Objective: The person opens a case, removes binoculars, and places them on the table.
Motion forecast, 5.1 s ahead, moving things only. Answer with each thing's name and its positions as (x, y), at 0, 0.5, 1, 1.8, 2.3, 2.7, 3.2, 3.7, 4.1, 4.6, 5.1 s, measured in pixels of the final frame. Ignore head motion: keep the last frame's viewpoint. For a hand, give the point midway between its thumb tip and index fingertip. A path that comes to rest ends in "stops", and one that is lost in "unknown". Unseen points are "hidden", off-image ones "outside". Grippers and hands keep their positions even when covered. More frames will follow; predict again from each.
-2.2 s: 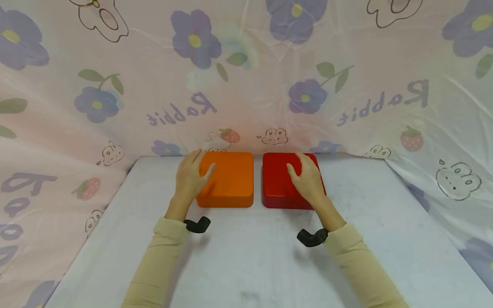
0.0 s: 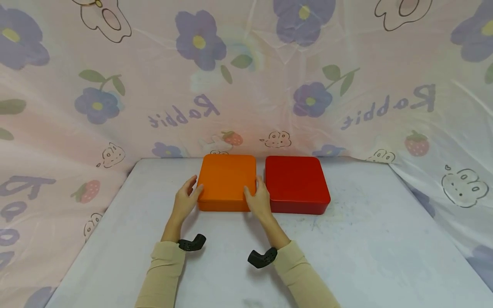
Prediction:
orange square lid: (228, 177) (228, 177) (229, 177) (228, 177) (226, 174) (225, 176) (220, 176) (217, 181) (214, 183) (207, 189) (201, 196)
left hand: (200, 181) (203, 182) (203, 182) (203, 181) (200, 178) (198, 180) (193, 182) (187, 186) (185, 189) (173, 190) (168, 196)
right hand: (252, 182) (251, 183) (250, 183) (250, 181) (252, 179) (252, 179) (251, 179) (250, 181) (248, 185) (239, 193) (232, 200)

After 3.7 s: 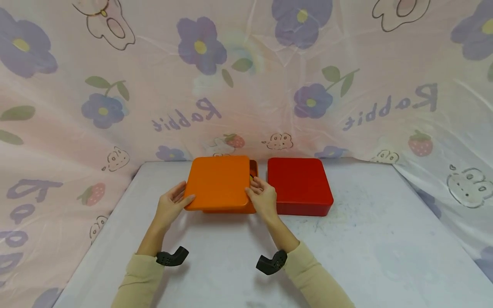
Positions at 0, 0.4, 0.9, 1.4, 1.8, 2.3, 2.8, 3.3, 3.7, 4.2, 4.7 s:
orange square lid: (219, 182) (216, 185) (209, 191) (203, 198) (197, 200) (189, 206) (184, 211) (178, 215) (172, 221) (168, 224) (164, 230)
left hand: (190, 188) (188, 191) (175, 192) (170, 198) (166, 200) (159, 206) (153, 210) (147, 216) (140, 220) (136, 223) (132, 229)
right hand: (251, 183) (250, 187) (241, 194) (234, 201) (228, 205) (220, 212) (213, 217) (208, 221) (203, 225) (199, 230) (193, 234)

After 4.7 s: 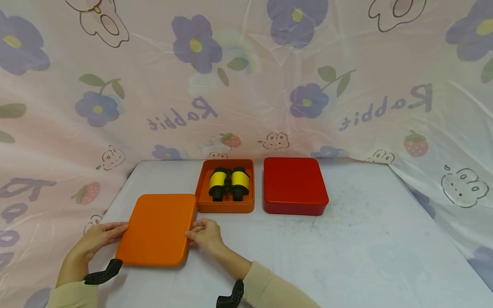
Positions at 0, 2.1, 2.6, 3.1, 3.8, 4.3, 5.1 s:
orange square lid: (159, 229) (148, 241) stops
left hand: (126, 228) (120, 239) (118, 239) unknown
right hand: (189, 234) (182, 243) (183, 244) (185, 243) (193, 223) (201, 215) (222, 191)

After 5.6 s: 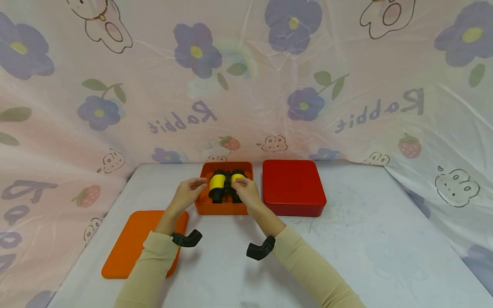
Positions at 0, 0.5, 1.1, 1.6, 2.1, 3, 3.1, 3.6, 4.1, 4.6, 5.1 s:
yellow and black binoculars: (228, 185) (228, 185) (228, 185) (229, 185) (227, 185) (226, 184) (226, 184) (225, 180) (224, 176) stops
right hand: (235, 182) (245, 177) (248, 174) (246, 177) (245, 179) (242, 177) stops

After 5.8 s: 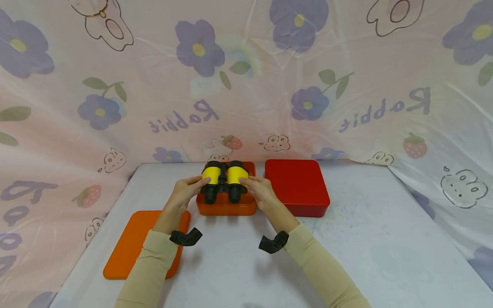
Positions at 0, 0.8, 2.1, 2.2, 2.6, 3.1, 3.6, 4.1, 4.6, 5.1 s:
yellow and black binoculars: (223, 181) (224, 184) (222, 190) (222, 191) (221, 195) (222, 201) (221, 205) (219, 212) (220, 220) (220, 229)
left hand: (206, 177) (206, 181) (204, 187) (204, 188) (203, 191) (202, 196) (201, 200) (200, 207) (200, 217) (201, 224)
right hand: (245, 178) (247, 180) (246, 187) (246, 187) (246, 191) (245, 199) (245, 203) (243, 209) (244, 217) (243, 227)

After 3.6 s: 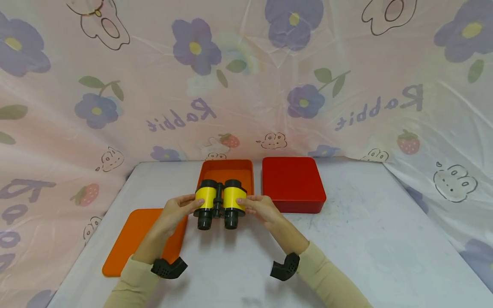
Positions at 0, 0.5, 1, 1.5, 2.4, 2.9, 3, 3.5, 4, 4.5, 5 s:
yellow and black binoculars: (219, 203) (217, 210) (218, 218) (218, 227) (221, 237) (221, 241) stops
left hand: (200, 198) (198, 205) (199, 214) (200, 222) (203, 232) (203, 237) (203, 237) (202, 238) (203, 239) (202, 238) (201, 232)
right hand: (243, 201) (241, 206) (242, 214) (241, 225) (244, 235) (245, 238) stops

